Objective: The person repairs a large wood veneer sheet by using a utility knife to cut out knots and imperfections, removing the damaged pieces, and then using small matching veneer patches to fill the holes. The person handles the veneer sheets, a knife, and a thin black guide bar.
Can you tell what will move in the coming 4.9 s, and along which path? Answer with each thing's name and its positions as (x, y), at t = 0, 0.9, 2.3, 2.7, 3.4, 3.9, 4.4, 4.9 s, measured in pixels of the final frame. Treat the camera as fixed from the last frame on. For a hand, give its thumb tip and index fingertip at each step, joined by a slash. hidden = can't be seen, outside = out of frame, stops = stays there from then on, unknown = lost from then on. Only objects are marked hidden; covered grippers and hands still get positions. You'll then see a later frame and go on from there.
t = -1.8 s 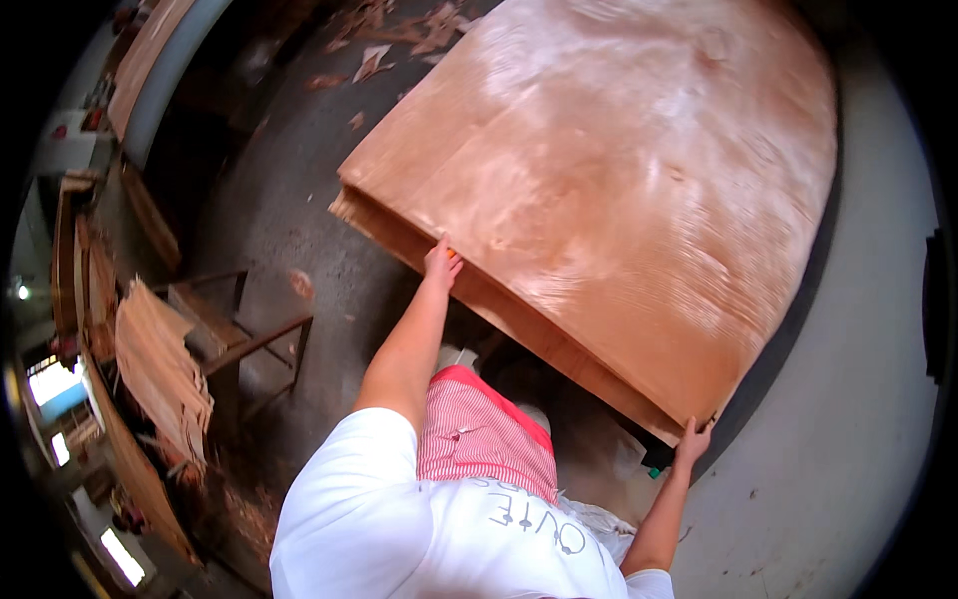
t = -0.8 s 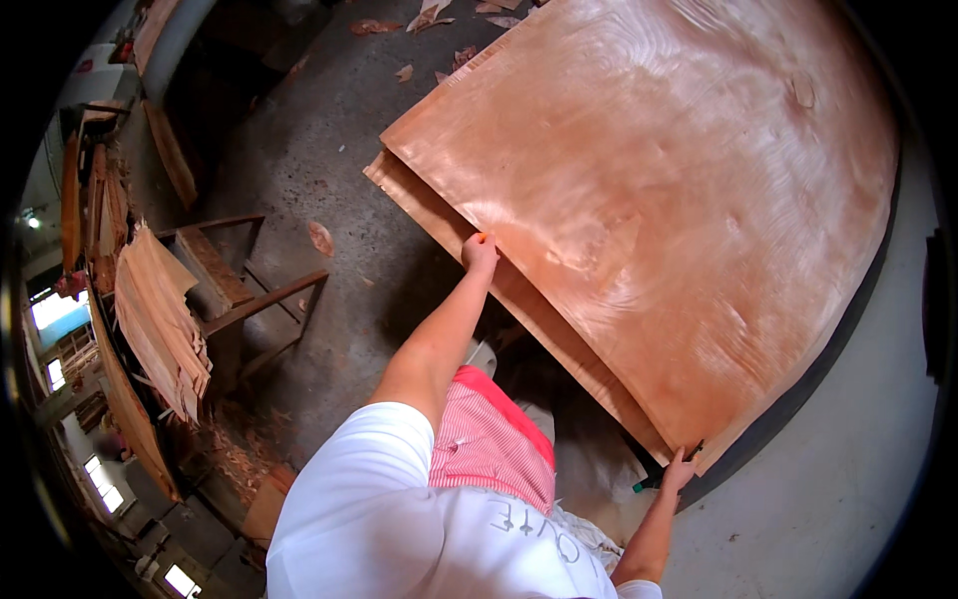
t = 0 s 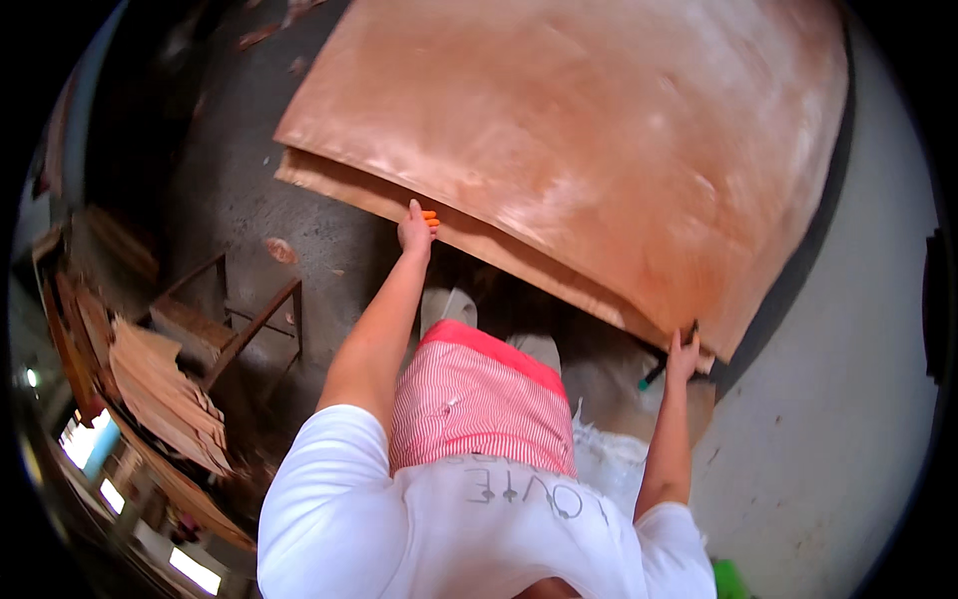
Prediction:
large wood veneer sheet: (576, 112) (641, 119) hidden hidden hidden hidden hidden hidden
long thin black guide bar: (677, 347) (666, 355) (736, 203) (612, 184) (449, 16) hidden hidden hidden
left hand: (413, 200)/(433, 213) (466, 184)/(469, 202) (333, 205)/(325, 191) (287, 294)/(283, 279) (219, 259)/(224, 241) (154, 221)/(159, 215) (121, 182)/(127, 180) (73, 171)/(77, 173)
right hand: (677, 330)/(692, 331) (657, 353)/(656, 358) (530, 394)/(529, 402) (431, 419)/(442, 415) (375, 318)/(381, 320) (205, 141)/(212, 148) (137, 46)/(143, 50) (128, 31)/(131, 39)

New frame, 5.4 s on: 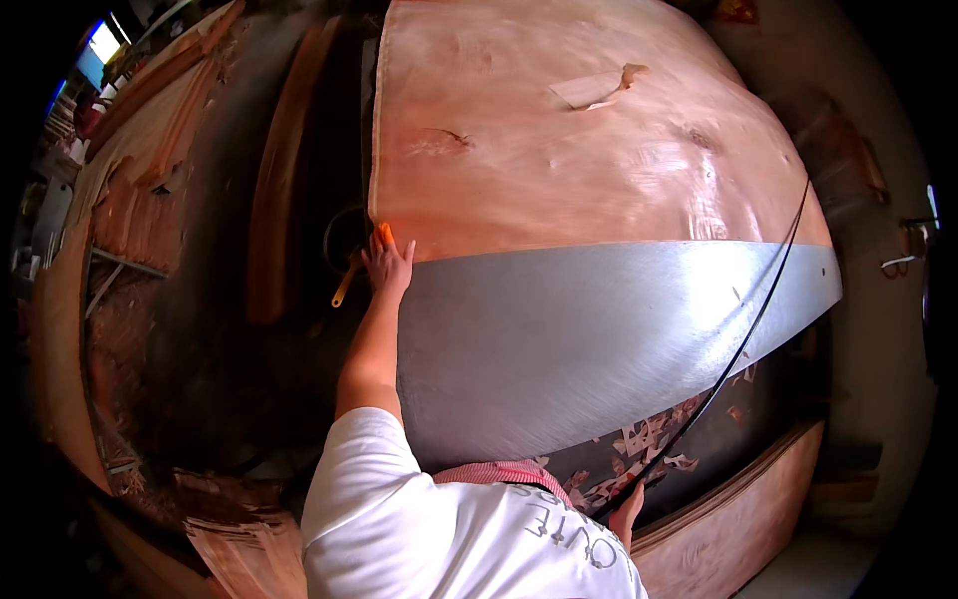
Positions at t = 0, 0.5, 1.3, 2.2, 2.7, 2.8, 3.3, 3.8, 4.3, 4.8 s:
large wood veneer sheet with knots: (591, 142) (583, 141) (563, 157) (615, 145) (615, 145) (615, 145) (615, 145) (661, 153) (690, 191) (669, 193)
long thin black guide bar: (737, 356) (723, 353) (683, 222) (620, 145) stops
black utility knife: hidden hidden hidden (588, 401) (668, 453) (678, 458) (727, 455) (762, 423) (781, 378) (780, 346)
left hand: (410, 243)/(384, 224) (371, 186)/(375, 191) (397, 330)/(386, 349) (487, 239)/(480, 225) (678, 369)/(675, 355) (695, 369)/(688, 357) (763, 276)/(758, 260) (764, 254)/(761, 229) (750, 333)/(750, 308) (713, 296)/(701, 281)
right hand: (644, 479)/(629, 478) (642, 463)/(626, 459) (601, 319)/(583, 314) (579, 397)/(597, 390) (667, 457)/(666, 448) (678, 462)/(677, 454) (728, 456)/(725, 449) (764, 424)/(760, 423) (783, 384)/(778, 380) (783, 353)/(778, 349)

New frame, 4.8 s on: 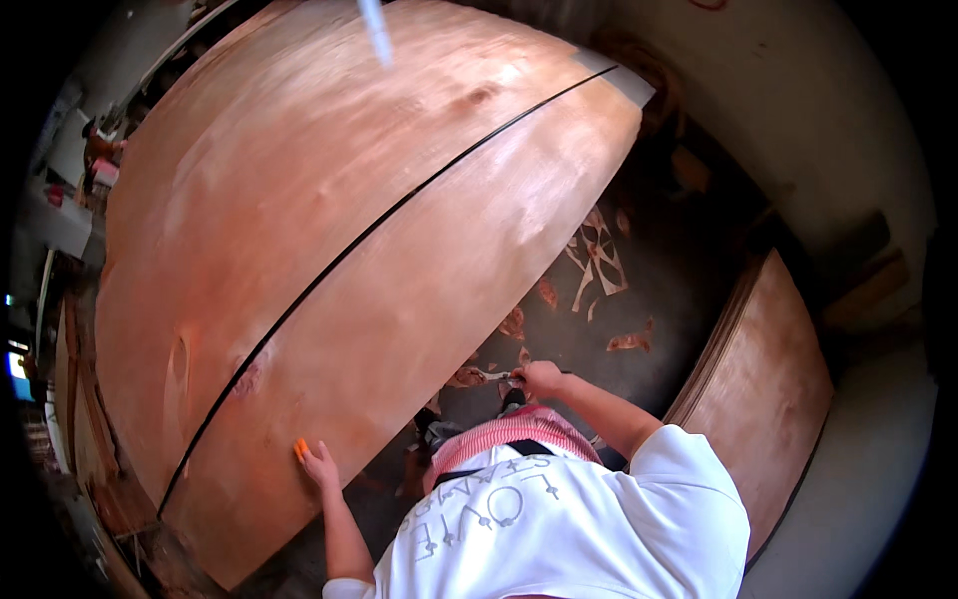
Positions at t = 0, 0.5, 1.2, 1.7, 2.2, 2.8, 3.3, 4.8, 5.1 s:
large wood veneer sheet with knots: (352, 232) (326, 300) (317, 322) (498, 134) stops
long thin black guide bar: (359, 240) (359, 240) (359, 240) (281, 367) (497, 92) stops
veneer strip with leaf-shaped cutouts: (177, 382) (177, 382) (177, 382) (177, 382) (249, 388) (298, 392) (320, 363) (445, 176) (477, 162)
black utility knife: (512, 376) (424, 333) (514, 314) (514, 363) (510, 377) (500, 392) (575, 395) (638, 142) (613, 103)
left hand: (320, 441)/(299, 437) (285, 452)/(260, 453) (325, 462)/(294, 458) (241, 421)/(232, 416) (256, 431)/(237, 438) (289, 427)/(264, 423) (332, 356)/(326, 366) (490, 162)/(490, 166) (558, 150)/(540, 152)
right hand: (519, 387)/(515, 379) (435, 337)/(422, 323) (510, 321)/(506, 304) (509, 367)/(504, 357) (501, 379)/(498, 372) (498, 399)/(493, 389) (572, 394)/(571, 389) (645, 145)/(637, 138) (618, 103)/(609, 95)

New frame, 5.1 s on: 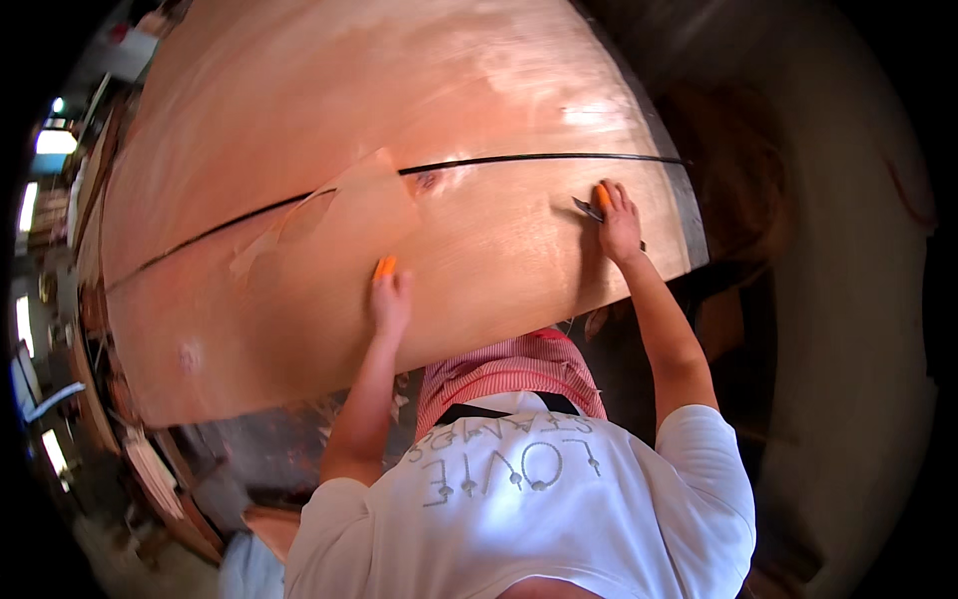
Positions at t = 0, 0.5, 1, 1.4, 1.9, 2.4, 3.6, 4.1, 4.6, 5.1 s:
veneer strip with leaf-shaped cutouts: (329, 240) (335, 262) (363, 278) (363, 286) (372, 270) (371, 271) (377, 271) (373, 273) (365, 288) (328, 308)
black utility knife: (599, 216) (620, 255) (568, 200) (568, 260) (469, 234) (474, 242) (504, 235) (460, 177) (468, 274) (433, 319)
left hand: (404, 277)/(389, 264) (427, 323)/(400, 294) (449, 307)/(422, 269) (452, 304)/(432, 265) (412, 235)/(388, 213) (424, 233)/(405, 214) (431, 233)/(406, 210) (432, 233)/(394, 209) (393, 324)/(368, 288) (321, 353)/(315, 340)
right hand: (608, 220)/(603, 197) (613, 261)/(607, 240) (551, 186)/(543, 183) (556, 270)/(563, 251) (473, 241)/(481, 248) (490, 250)/(489, 244) (524, 254)/(521, 234) (468, 202)/(461, 177) (464, 287)/(461, 262) (429, 339)/(429, 316)

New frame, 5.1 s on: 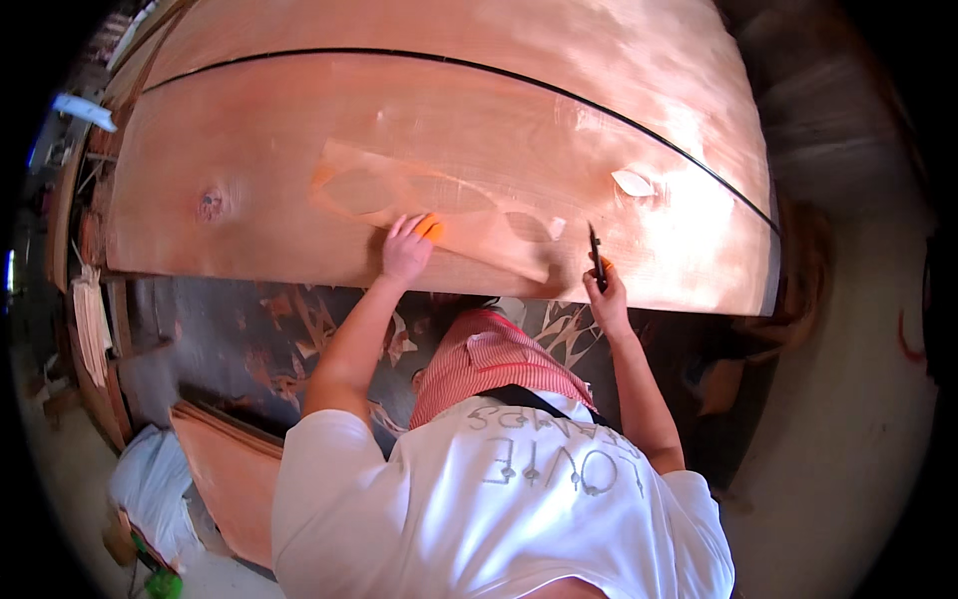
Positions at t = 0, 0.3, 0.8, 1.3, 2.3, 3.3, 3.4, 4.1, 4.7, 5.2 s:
veneer strip with leaf-shaped cutouts: (434, 210) (409, 267) (278, 170) (294, 128) stops
black utility knife: (597, 259) (556, 317) (521, 135) hidden outside (602, 315) (605, 312) (676, 236) (655, 222) (649, 197)
white tape strip: hidden hidden (152, 8) hidden outside (566, 297) (573, 291) (658, 228) (646, 205) (634, 182)
left hand: (434, 246)/(437, 228) (391, 286)/(395, 276) (259, 176)/(262, 169) (317, 241)/(310, 208) (320, 255)/(326, 237) (563, 319)/(572, 313) (571, 310)/(580, 304) (629, 229)/(639, 191) (630, 230)/(640, 200) (605, 201)/(608, 168)
right hand: (585, 276)/(592, 255) (548, 326)/(548, 316) (456, 155)/(472, 117) unknown

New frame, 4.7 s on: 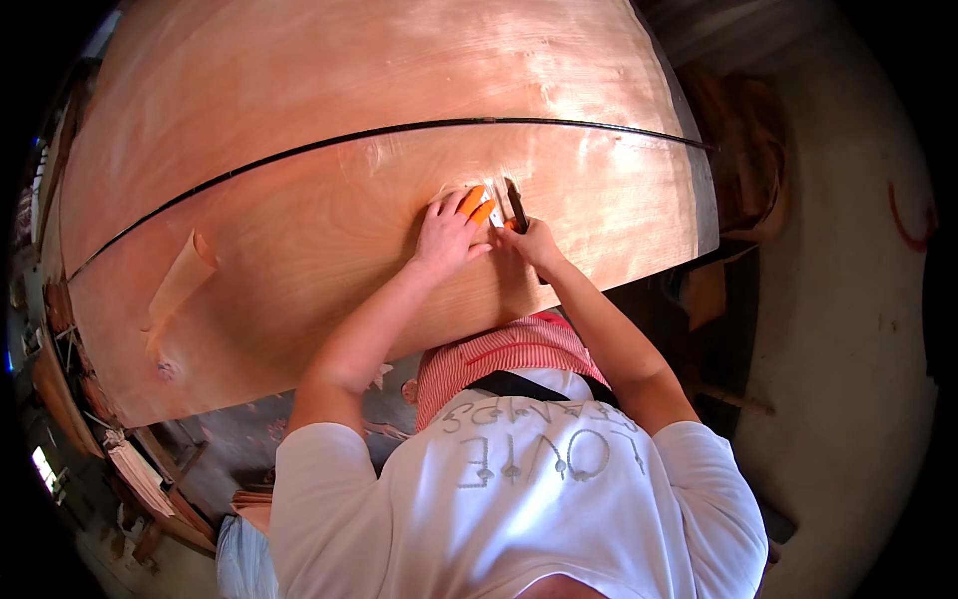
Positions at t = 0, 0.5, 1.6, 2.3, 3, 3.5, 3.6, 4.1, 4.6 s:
black utility knife: (519, 217) (492, 202) (360, 308) (339, 473) (272, 535) (239, 550) (231, 542) (181, 487) (155, 440)
white tape strip: (494, 211) (460, 202) (443, 214) (443, 214) (443, 214) (443, 214) (443, 214) hidden hidden
left hand: (486, 247)/(486, 207) (442, 232)/(428, 196) (679, 542)/(721, 507) (613, 573)/(628, 551) outside (265, 587)/(253, 581) (255, 579)/(243, 573) (174, 503)/(165, 496) (170, 505)/(169, 495)
right hand: (500, 230)/(502, 239) (472, 212)/(469, 216) (362, 335)/(352, 339) (351, 494)/(342, 490) (284, 546)/(286, 545) (243, 537)/(245, 536) (235, 529)/(237, 528) (184, 474)/(187, 474) (163, 455)/(167, 456)

